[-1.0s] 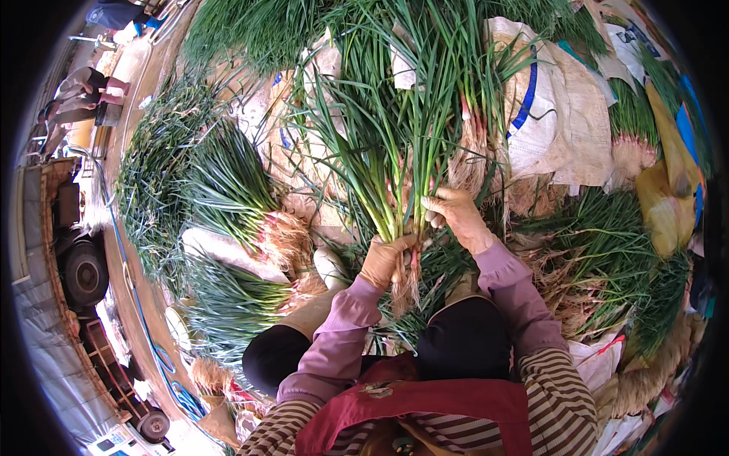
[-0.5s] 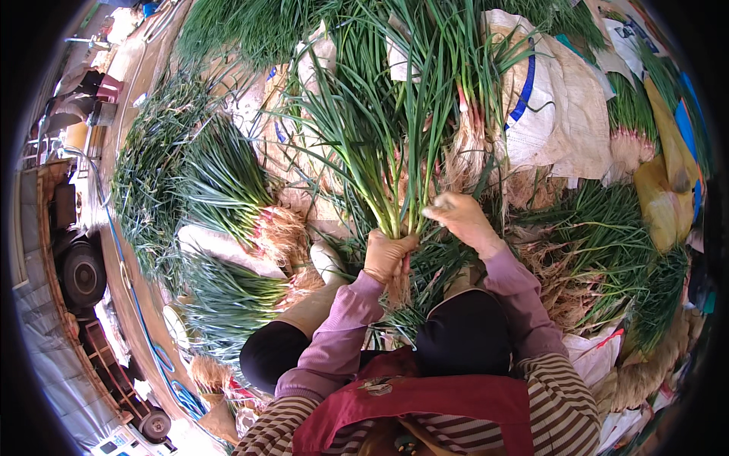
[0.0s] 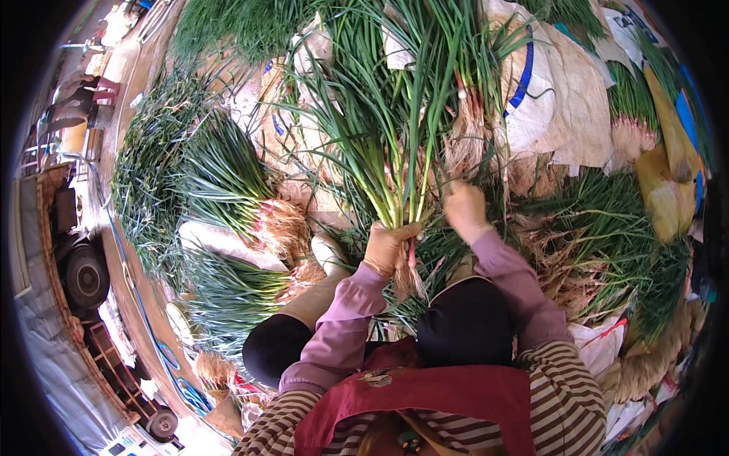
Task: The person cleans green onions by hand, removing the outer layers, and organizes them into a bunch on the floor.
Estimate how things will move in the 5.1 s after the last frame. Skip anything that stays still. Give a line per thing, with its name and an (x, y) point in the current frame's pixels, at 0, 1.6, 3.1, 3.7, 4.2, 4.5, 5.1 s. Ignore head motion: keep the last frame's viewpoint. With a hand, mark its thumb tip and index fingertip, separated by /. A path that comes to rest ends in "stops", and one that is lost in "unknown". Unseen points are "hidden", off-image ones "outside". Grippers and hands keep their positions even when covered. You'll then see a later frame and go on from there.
bunch of green onions: (385, 177) (351, 169) (382, 159) (360, 152) (381, 157) (361, 154) (366, 154)
single green onion: hidden hidden (457, 49) (474, 53) (422, 132) hidden hidden
single green onion: hidden hidden hidden hidden hidden (472, 60) (455, 89)
left hand: (417, 225)/(417, 229) (326, 262)/(325, 257) (421, 208)/(426, 218) (395, 209)/(400, 219) (414, 213)/(421, 223) (401, 206)/(409, 219) (406, 208)/(413, 208)
right hand: (445, 194)/(448, 192) (474, 24)/(461, 18) (410, 192)/(419, 191) (476, 110)/(482, 113) (412, 191)/(419, 191) (444, 185)/(452, 190) (449, 136)/(447, 140)

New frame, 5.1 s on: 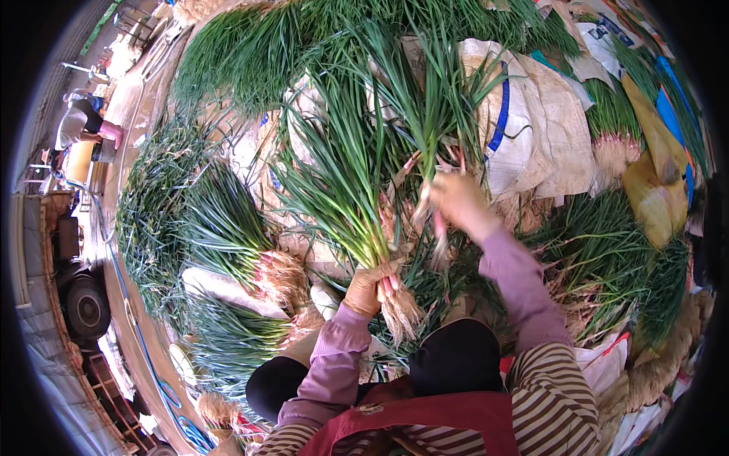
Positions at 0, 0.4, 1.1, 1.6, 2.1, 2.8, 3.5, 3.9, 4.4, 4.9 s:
bunch of green onions: (353, 211) (373, 207) (358, 218) (358, 214) (349, 208) (364, 209) (339, 216) (318, 211) (300, 210) (321, 203)
single green onion: (431, 142) (410, 184) hidden hidden hidden hidden hidden hidden hidden hidden
single green onion: hidden (456, 123) (418, 183) (388, 193) hidden hidden hidden hidden hidden hidden
single green onion: hidden hidden hidden (461, 132) (434, 147) (398, 193) hidden hidden hidden hidden
left hand: (392, 259)/(399, 259) (408, 254)/(412, 265) (392, 267)/(398, 270) (389, 276)/(393, 259) (384, 264)/(389, 256) (389, 265)/(397, 268) (364, 290)/(370, 270) (344, 275)/(348, 256) (333, 277)/(336, 258) (352, 270)/(354, 254)
right hand: (428, 188)/(427, 191) (432, 210)/(435, 216) (416, 201)/(415, 205) (426, 256)/(429, 257) (431, 226)/(438, 224) (414, 238)/(413, 241) (467, 233)/(477, 230) (451, 252)/(456, 241) (456, 295)/(452, 290) (406, 160)/(404, 172)

